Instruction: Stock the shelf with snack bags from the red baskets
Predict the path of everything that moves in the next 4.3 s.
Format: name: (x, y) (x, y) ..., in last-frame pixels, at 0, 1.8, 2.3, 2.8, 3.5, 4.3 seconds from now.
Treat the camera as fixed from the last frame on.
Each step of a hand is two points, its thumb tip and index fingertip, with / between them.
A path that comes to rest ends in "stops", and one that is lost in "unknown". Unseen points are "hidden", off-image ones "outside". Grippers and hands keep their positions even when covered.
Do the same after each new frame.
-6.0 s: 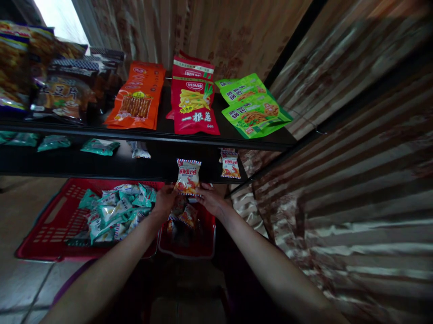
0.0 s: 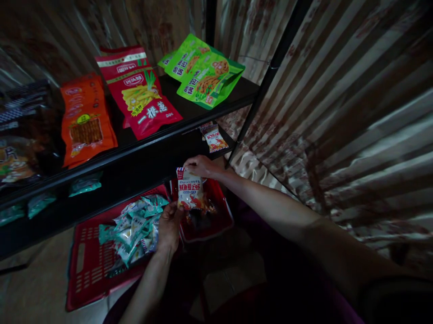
small white and orange snack bag with striped edges: (190, 189) (170, 179) (176, 182) (185, 187) (182, 180) (165, 192)
left hand: (185, 206)/(181, 203) (171, 189)/(168, 194) (175, 197)/(174, 200) (179, 199)/(178, 201) (176, 196)/(171, 188) (157, 189)/(162, 187)
right hand: (187, 168)/(183, 171) (181, 182)/(182, 182) (182, 171)/(183, 175) (187, 168)/(189, 168) (183, 165)/(183, 168) (176, 182)/(168, 179)

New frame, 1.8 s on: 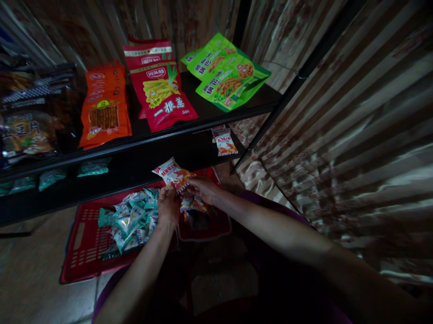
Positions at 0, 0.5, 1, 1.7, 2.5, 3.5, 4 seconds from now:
small white and orange snack bag with striped edges: (175, 176) (182, 180) (189, 186) (188, 179) (170, 188) (170, 185) (165, 182)
left hand: (175, 186)/(172, 190) (179, 194)/(177, 196) (182, 197)/(180, 198) (180, 193)/(175, 184) (161, 183)/(167, 181) (160, 182)/(163, 178) (160, 183)/(162, 180)
right hand: (186, 180)/(187, 180) (189, 170)/(189, 174) (194, 167)/(196, 168) (191, 163)/(190, 167) (182, 179)/(174, 175) (191, 179)/(186, 175) (184, 202)/(172, 182)

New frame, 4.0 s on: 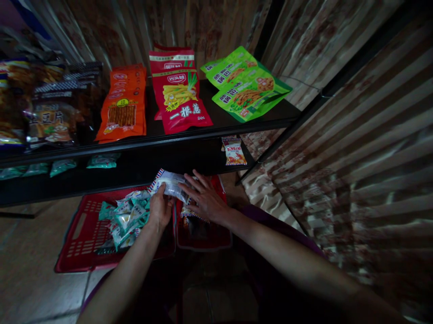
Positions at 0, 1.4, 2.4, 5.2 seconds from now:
small white and orange snack bag with striped edges: (171, 184) (181, 190) (204, 160) hidden
left hand: (166, 184)/(168, 182) (173, 186)/(171, 188) (205, 169)/(200, 165) (209, 138)/(205, 137)
right hand: (187, 208)/(178, 185) (195, 194)/(194, 192) (214, 169)/(215, 161) (211, 145)/(207, 140)

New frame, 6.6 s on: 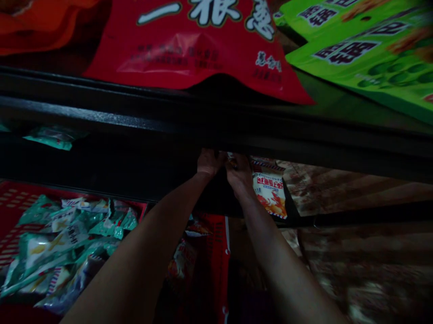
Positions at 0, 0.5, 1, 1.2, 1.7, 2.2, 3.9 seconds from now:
small white and orange snack bag with striped edges: (229, 157) (227, 156) (229, 162) stops
right hand: (227, 162)/(227, 155) (228, 163)/(228, 154) (229, 166)/(225, 160) (229, 166)/(225, 161) (228, 165)/(223, 162) (228, 164)/(223, 158) (218, 290)/(204, 271)

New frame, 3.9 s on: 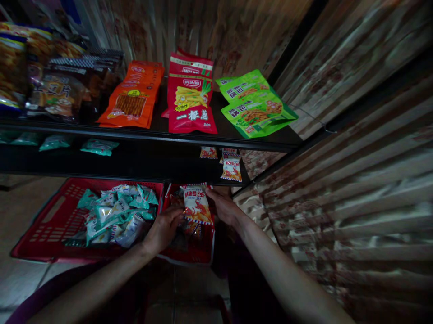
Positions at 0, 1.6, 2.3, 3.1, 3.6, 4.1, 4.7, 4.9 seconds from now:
small white and orange snack bag with striped edges: (197, 203) (176, 200) (177, 198) (178, 189) (168, 196) (173, 197) (178, 208) (179, 212)
left hand: (181, 215)/(187, 216) (161, 187)/(159, 191) (157, 186)/(155, 187) (170, 193)/(170, 190) (160, 188)/(167, 187) (160, 186)/(162, 187) (167, 189)/(165, 193) (171, 190)/(168, 196)
right hand: (204, 189)/(200, 191) (187, 214)/(185, 199) (186, 215)/(185, 204) (191, 205)/(183, 191) (185, 202)/(184, 192) (186, 200)/(184, 197) (190, 191)/(188, 190) (189, 192)/(187, 190)

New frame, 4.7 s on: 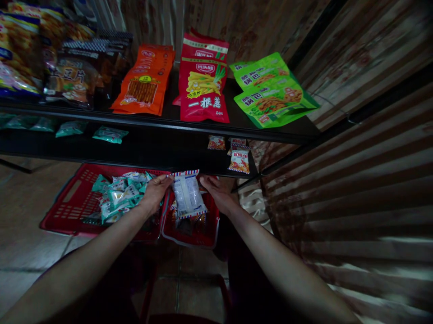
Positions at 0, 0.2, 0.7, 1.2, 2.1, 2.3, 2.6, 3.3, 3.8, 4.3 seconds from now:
small white and orange snack bag with striped edges: (188, 194) (189, 199) (191, 190) (199, 185) (195, 185) (186, 176) (184, 184) (183, 176) (185, 183) (184, 183)
left hand: (178, 176)/(176, 180) (181, 178)/(178, 183) (185, 185)/(186, 184) (192, 200)/(189, 198) (188, 196)/(184, 196) (183, 190)/(179, 190) (183, 183)/(182, 188) (171, 179)/(167, 175) (175, 177)/(174, 179) (187, 192)/(183, 181)
right hand: (200, 180)/(197, 178) (198, 180)/(196, 179) (205, 174)/(203, 176) (214, 173)/(214, 173) (208, 172)/(209, 165) (194, 192)/(191, 178) (193, 189)/(186, 183) (196, 188)/(199, 188) (188, 198)/(191, 195) (201, 190)/(201, 185)

